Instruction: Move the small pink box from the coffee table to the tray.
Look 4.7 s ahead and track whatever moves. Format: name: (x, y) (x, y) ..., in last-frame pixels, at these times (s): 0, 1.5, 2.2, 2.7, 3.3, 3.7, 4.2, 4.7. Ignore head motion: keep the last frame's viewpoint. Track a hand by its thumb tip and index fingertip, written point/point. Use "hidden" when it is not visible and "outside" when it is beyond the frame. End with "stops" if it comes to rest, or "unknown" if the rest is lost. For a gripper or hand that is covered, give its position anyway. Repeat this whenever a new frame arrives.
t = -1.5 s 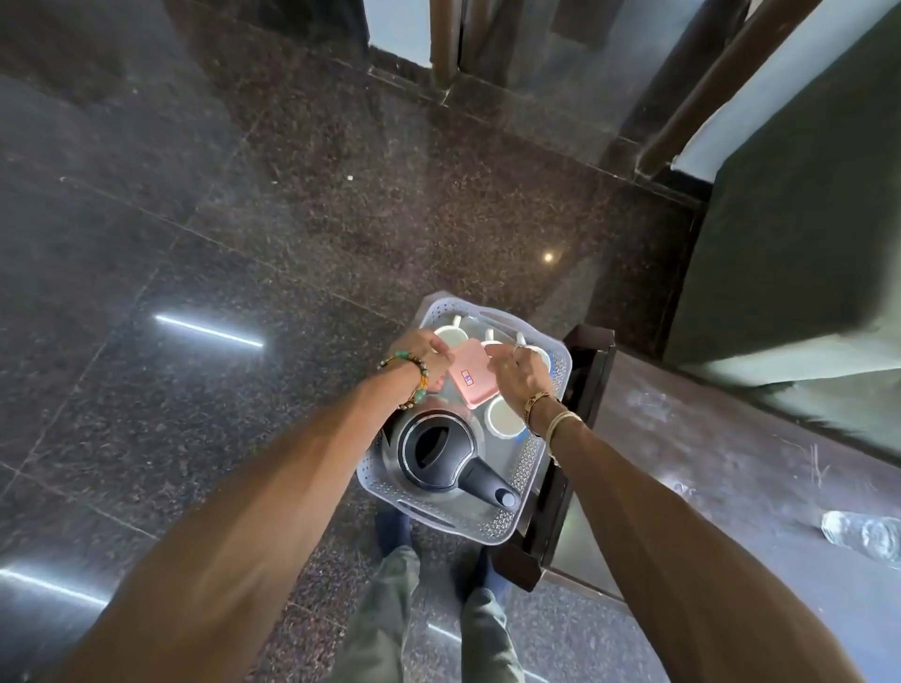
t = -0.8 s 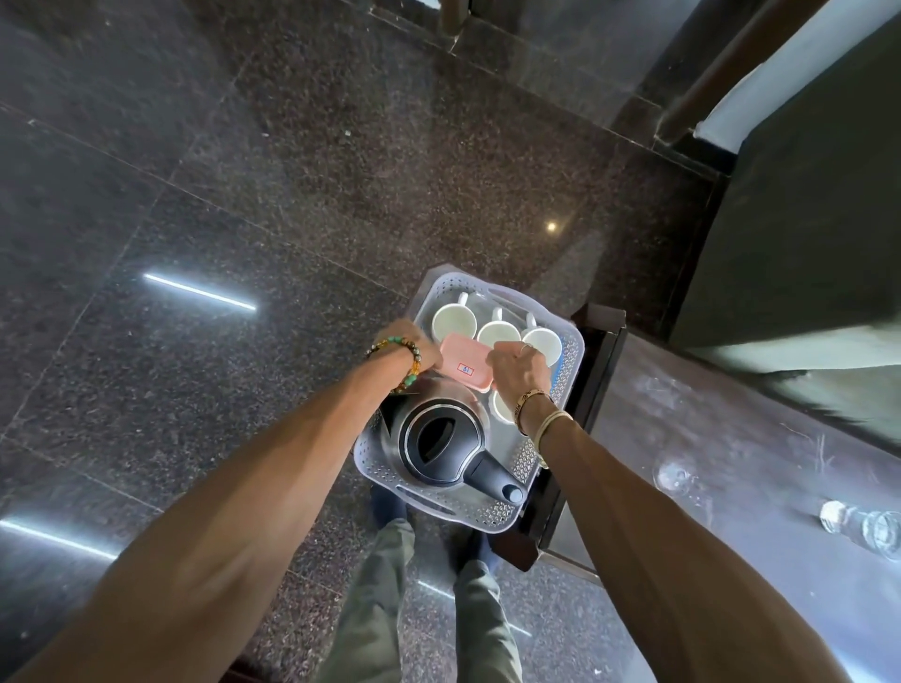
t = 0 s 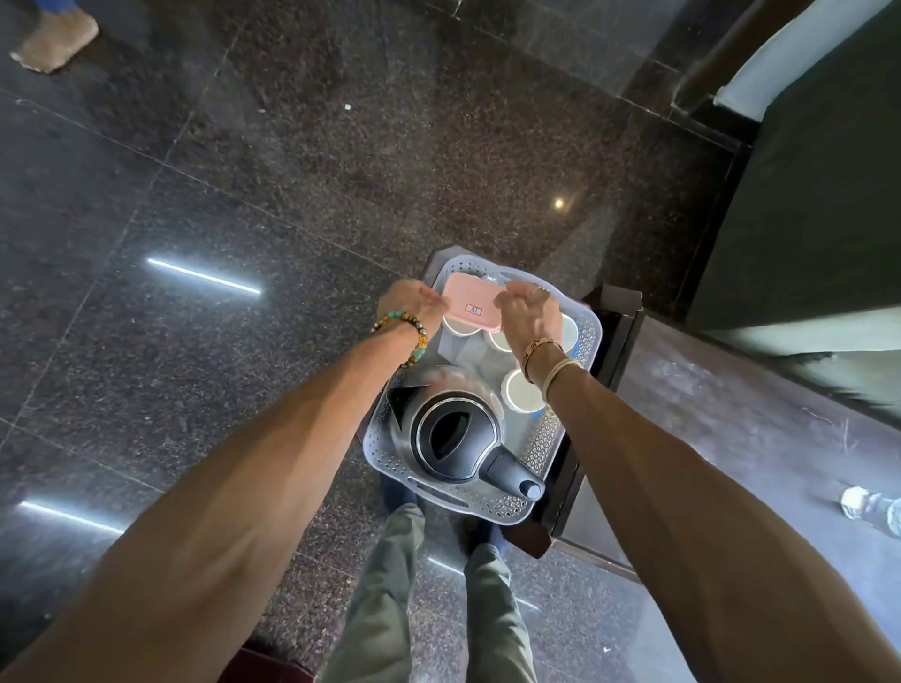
left hand: (445, 301)/(438, 303) outside outside outside outside outside outside outside
right hand: (501, 303)/(497, 300) outside outside outside outside outside outside outside

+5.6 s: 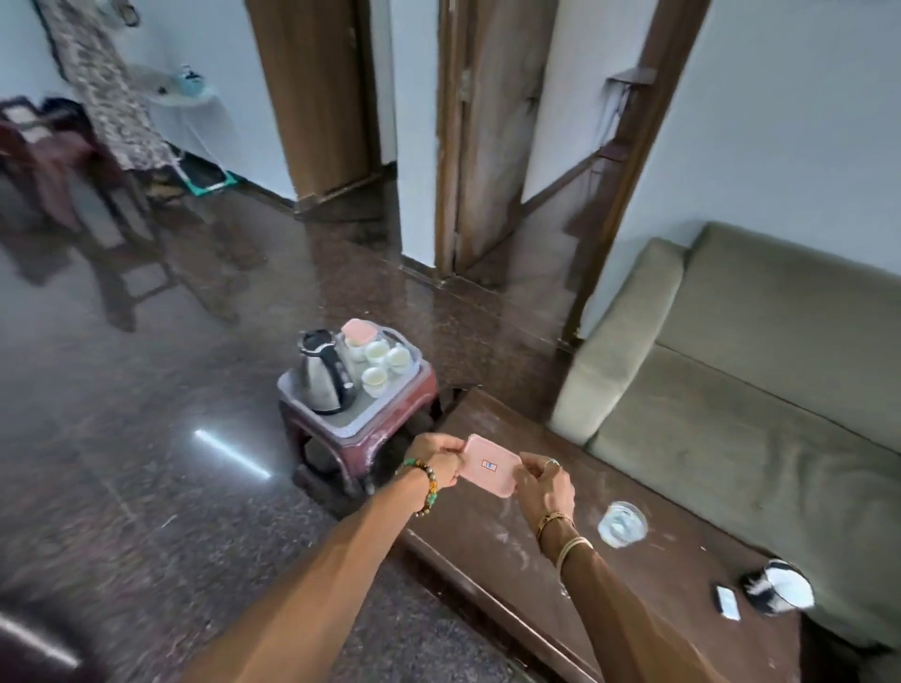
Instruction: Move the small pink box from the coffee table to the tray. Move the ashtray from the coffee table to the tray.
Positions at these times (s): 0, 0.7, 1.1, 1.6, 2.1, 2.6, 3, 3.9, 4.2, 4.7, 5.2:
pink lidded box: (490, 465) (330, 379) (358, 338) (383, 331) (392, 348) (397, 346) (393, 336) (392, 343) (392, 343) hidden hidden
left hand: (464, 466)/(469, 452) (310, 382)/(311, 375) (340, 337)/(341, 333) (373, 325)/(373, 324) (383, 341)/(381, 338) (388, 341)/(387, 336) (387, 330)/(387, 330) (494, 349)/(497, 338) (526, 461)/(535, 433) outside/(701, 668) outside
right hand: (516, 474)/(506, 465) (352, 372)/(349, 367) (378, 335)/(379, 329) (394, 330)/(399, 327) (398, 348)/(403, 346) (401, 347)/(411, 347) (407, 341)/(422, 343) (503, 391)/(546, 392) (535, 528)/(606, 549) outside outside

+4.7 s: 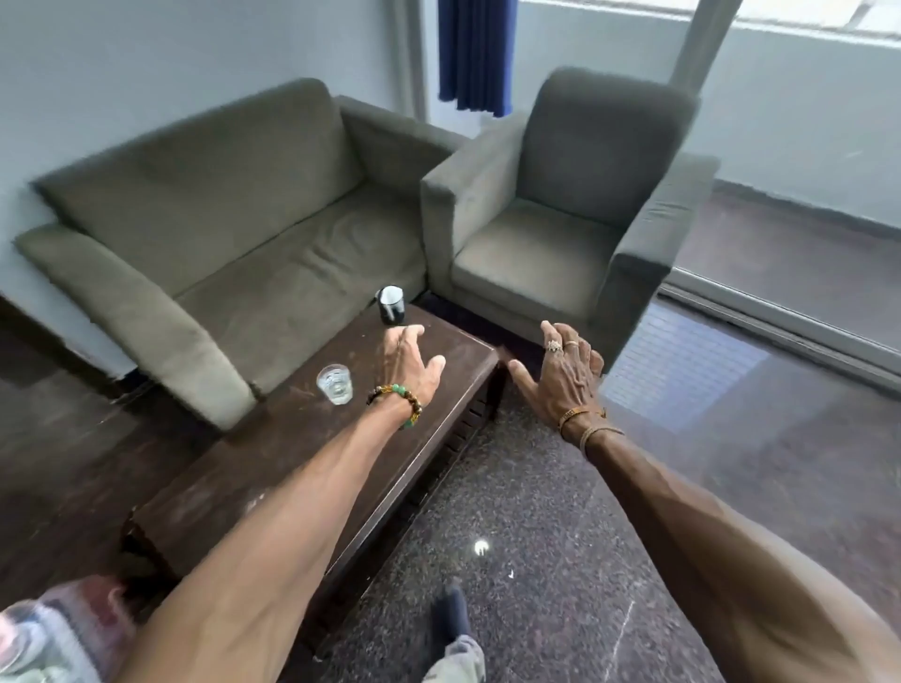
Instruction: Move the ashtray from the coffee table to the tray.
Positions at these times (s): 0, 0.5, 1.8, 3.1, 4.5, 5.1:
small grey matchbox: (395, 335) (395, 335) (395, 335) (394, 334) (302, 439) outside
left hand: (439, 360)/(421, 335) (520, 306)/(506, 285) (401, 295)/(387, 299) (390, 340)/(386, 343) (298, 456)/(289, 462) outside
right hand: (514, 363)/(549, 324) (589, 304)/(623, 278) (440, 268)/(437, 256) (399, 326)/(396, 330) (319, 424)/(313, 439) outside

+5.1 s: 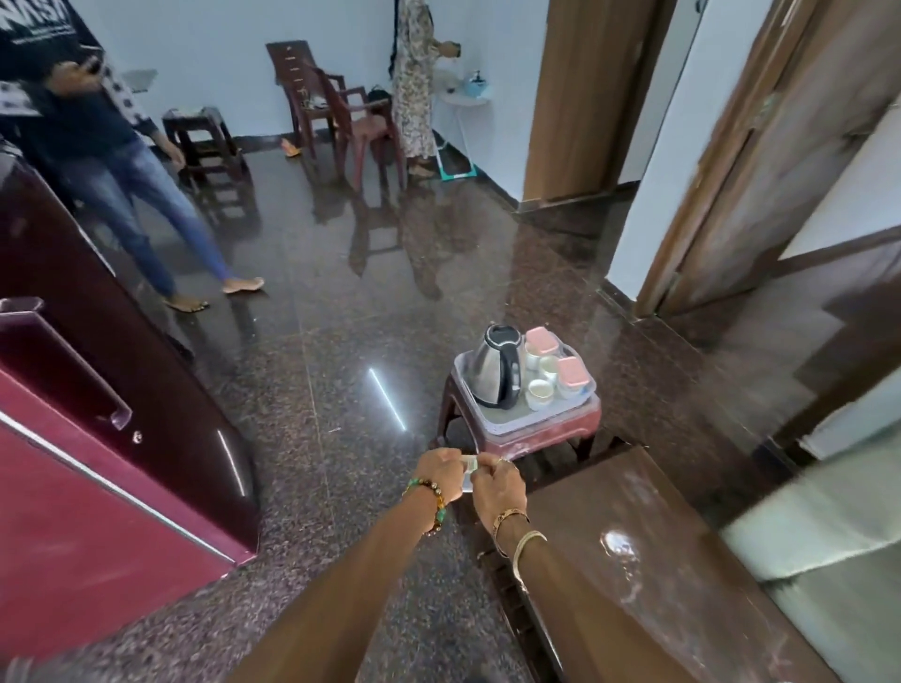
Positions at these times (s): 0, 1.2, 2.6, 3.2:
small grey matchbox: (469, 469) (530, 359) (546, 326) (544, 327)
left hand: (456, 462)/(455, 459) (524, 353)/(532, 357) (539, 324)/(543, 332) (539, 323)/(546, 328)
right hand: (478, 473)/(469, 458) (533, 356)/(534, 352) (546, 328)/(543, 326) (545, 334)/(543, 332)

